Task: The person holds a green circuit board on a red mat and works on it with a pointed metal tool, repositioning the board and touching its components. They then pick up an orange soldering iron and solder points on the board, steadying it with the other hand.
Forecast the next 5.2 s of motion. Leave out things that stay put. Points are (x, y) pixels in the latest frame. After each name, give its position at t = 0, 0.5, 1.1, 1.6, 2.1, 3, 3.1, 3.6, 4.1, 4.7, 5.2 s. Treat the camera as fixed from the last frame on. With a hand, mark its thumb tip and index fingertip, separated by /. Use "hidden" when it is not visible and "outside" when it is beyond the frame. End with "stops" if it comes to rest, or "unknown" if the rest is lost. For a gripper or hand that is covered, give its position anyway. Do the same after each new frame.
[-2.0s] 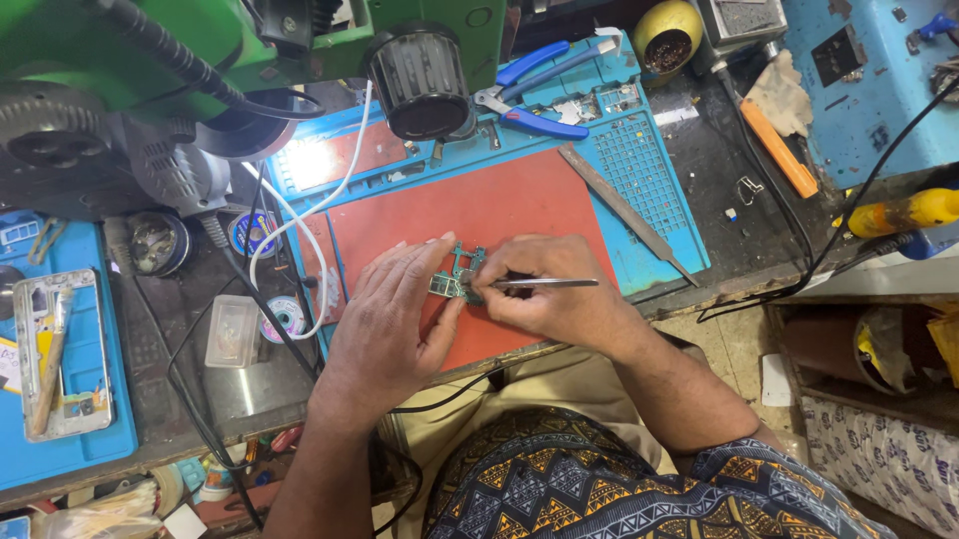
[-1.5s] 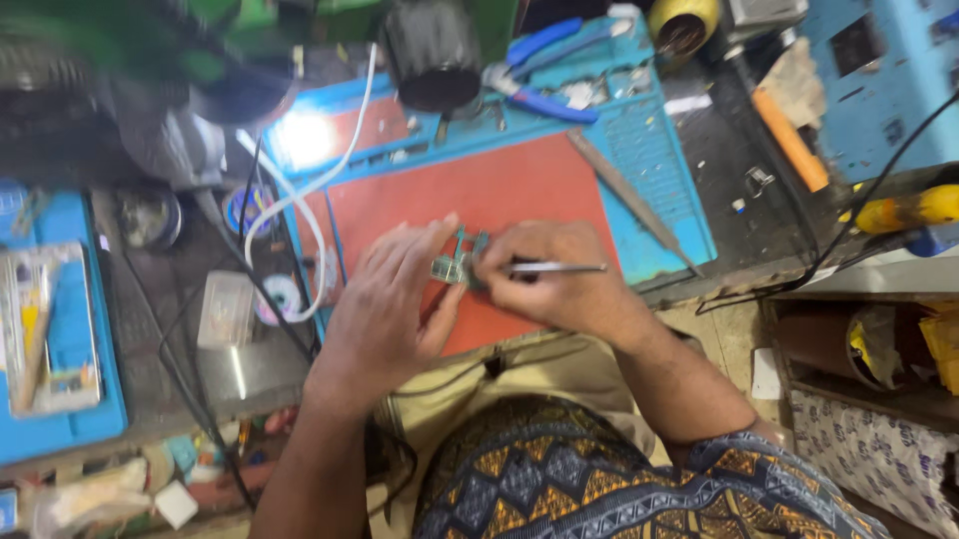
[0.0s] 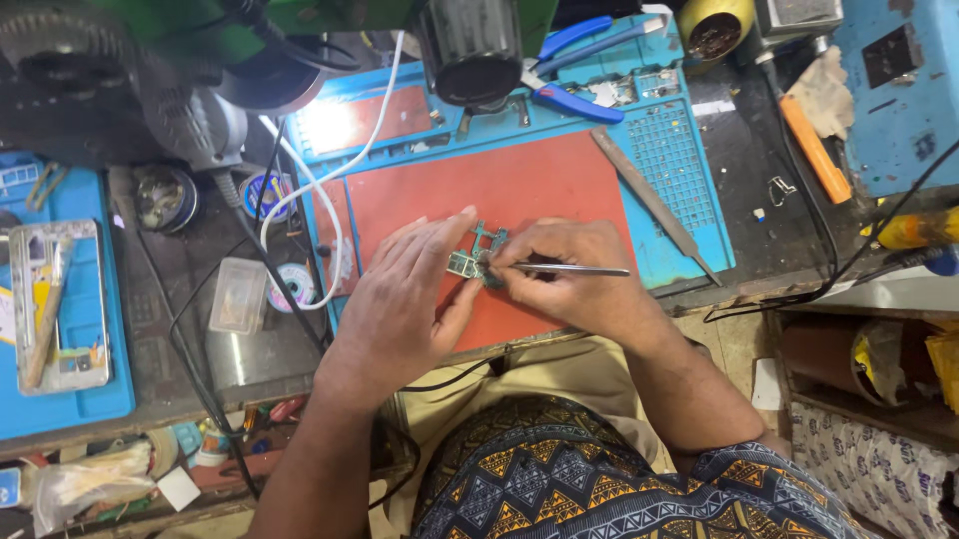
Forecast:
pointed metal tweezers: (560, 268) (558, 264) (554, 270) (556, 263) (553, 268) (568, 243) (564, 243) (570, 268) (573, 264) (569, 259) (558, 264)
left hand: (474, 289)/(466, 210) (473, 289)/(462, 209) (472, 289)/(461, 210) (471, 289)/(465, 207) (471, 288)/(462, 207) (480, 297)/(462, 204) (482, 297)/(462, 201) (488, 300)/(463, 200) (487, 303)/(460, 201) stops
right hand: (501, 276)/(505, 264) (500, 272)/(499, 261) (498, 271)/(496, 259) (503, 269)/(499, 257) (502, 265)/(498, 253) (511, 251)/(513, 226) (509, 251)/(510, 224) (510, 268)/(517, 255) (512, 262)/(516, 250) (511, 262)/(513, 248) (504, 268)/(507, 253)

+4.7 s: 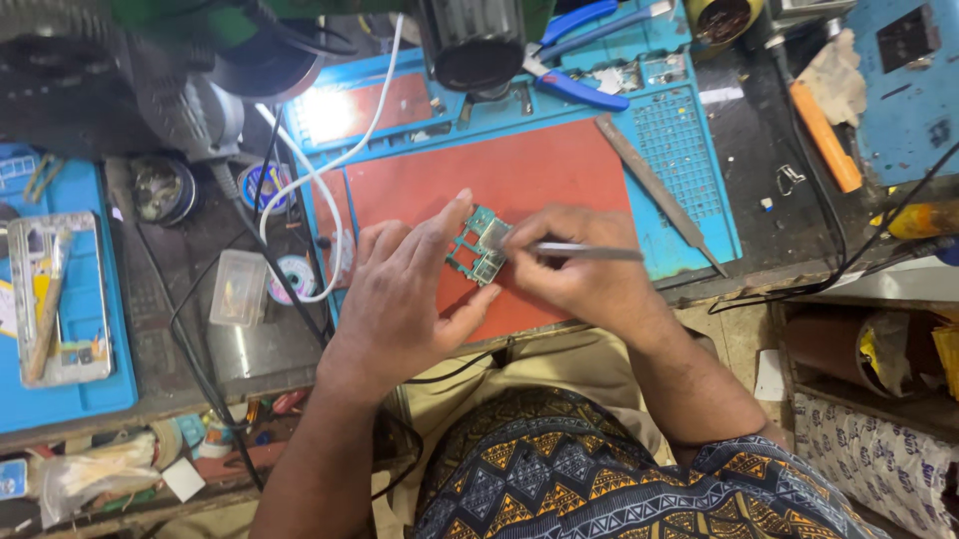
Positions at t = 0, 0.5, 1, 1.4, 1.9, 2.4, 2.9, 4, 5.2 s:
pointed metal tweezers: (574, 250) (564, 255) (561, 254) (569, 249) (569, 248) (564, 250) (571, 250) (571, 258) (698, 208)
right hand: (515, 253)/(518, 239) (508, 259)/(511, 245) (506, 261)/(509, 247) (509, 254)/(510, 237) (509, 249)/(510, 234) (508, 253)/(508, 236) (510, 254)/(512, 237) (515, 245)/(511, 234) (640, 181)/(614, 211)

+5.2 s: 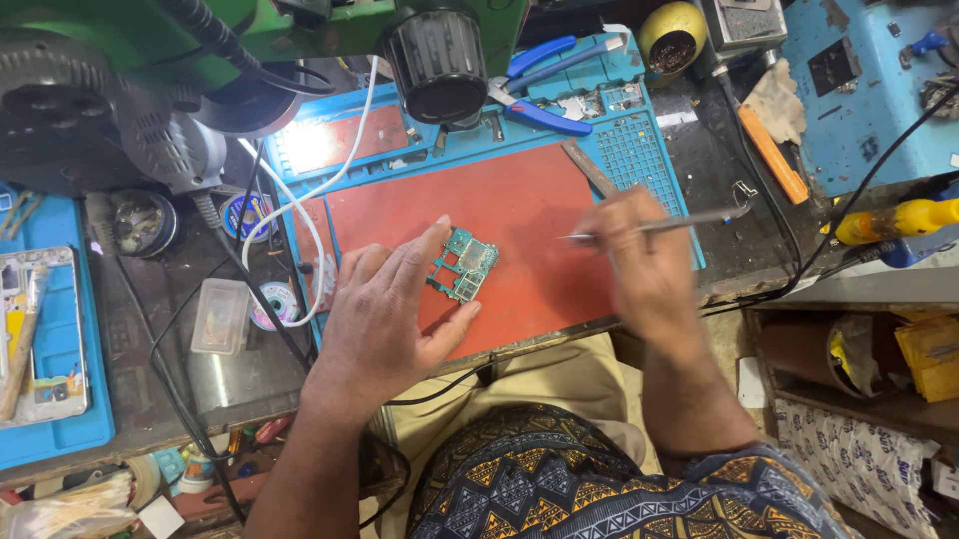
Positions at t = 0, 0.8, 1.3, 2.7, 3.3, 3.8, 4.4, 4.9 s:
pointed metal tweezers: (659, 225) (679, 143) stops
orange corded soldering iron: hidden hidden hidden (759, 236) (769, 257) (651, 324) (577, 268) (569, 284)
left hand: (472, 314)/(440, 218) (470, 281)/(430, 203) (305, 181)/(265, 131) (395, 397)/(397, 370) (350, 472)/(336, 432) (355, 428)/(346, 406) (460, 301)/(447, 167) (465, 306)/(444, 185)
right hand: (604, 202)/(583, 231) (654, 175)/(662, 175) (533, 250)/(540, 239) (808, 241)/(755, 228) (809, 259)/(777, 255) (633, 302)/(626, 291) (531, 247)/(528, 242) (529, 271)/(526, 249)

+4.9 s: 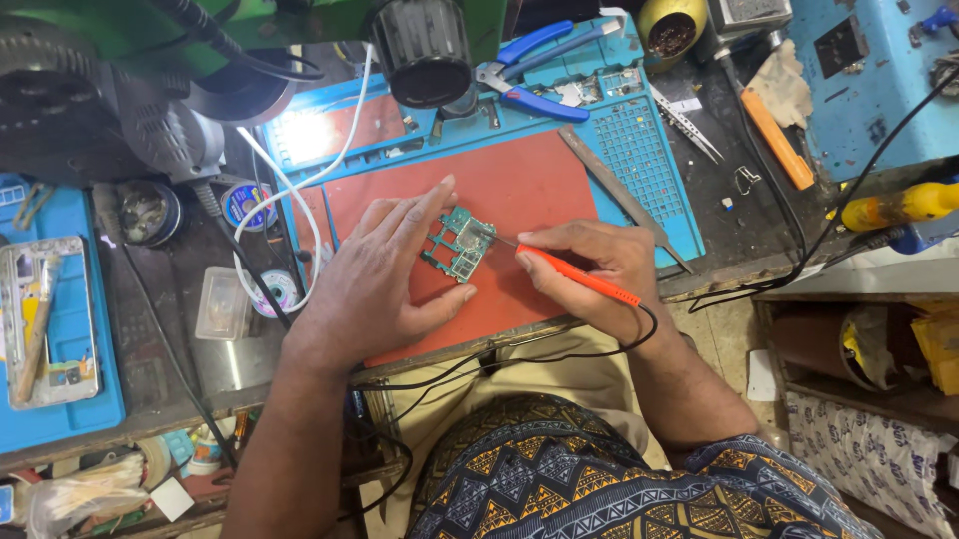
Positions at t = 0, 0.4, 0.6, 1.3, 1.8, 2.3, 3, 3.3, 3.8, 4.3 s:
orange corded soldering iron: (569, 273) (569, 285) (570, 290) (569, 284) (570, 280) (565, 296) (568, 283) (568, 283) (567, 291) (574, 273)

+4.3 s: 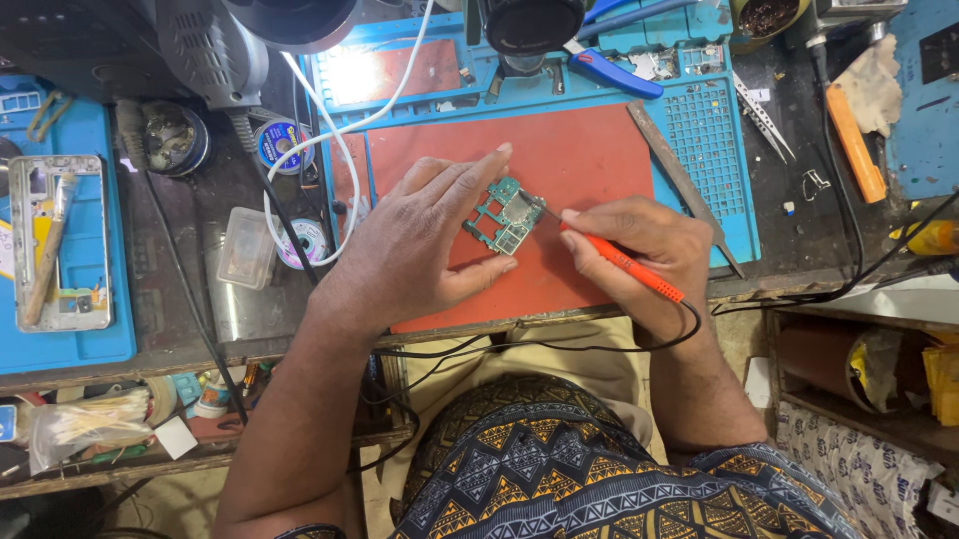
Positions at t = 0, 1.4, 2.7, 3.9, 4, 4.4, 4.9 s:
left hand: (508, 271)/(502, 143) (507, 271)/(500, 143) (475, 262)/(507, 151) (464, 252)/(504, 140) stops
right hand: (570, 247)/(568, 221) (570, 252)/(570, 230) (572, 260)/(568, 235) (585, 268)/(573, 238) stops

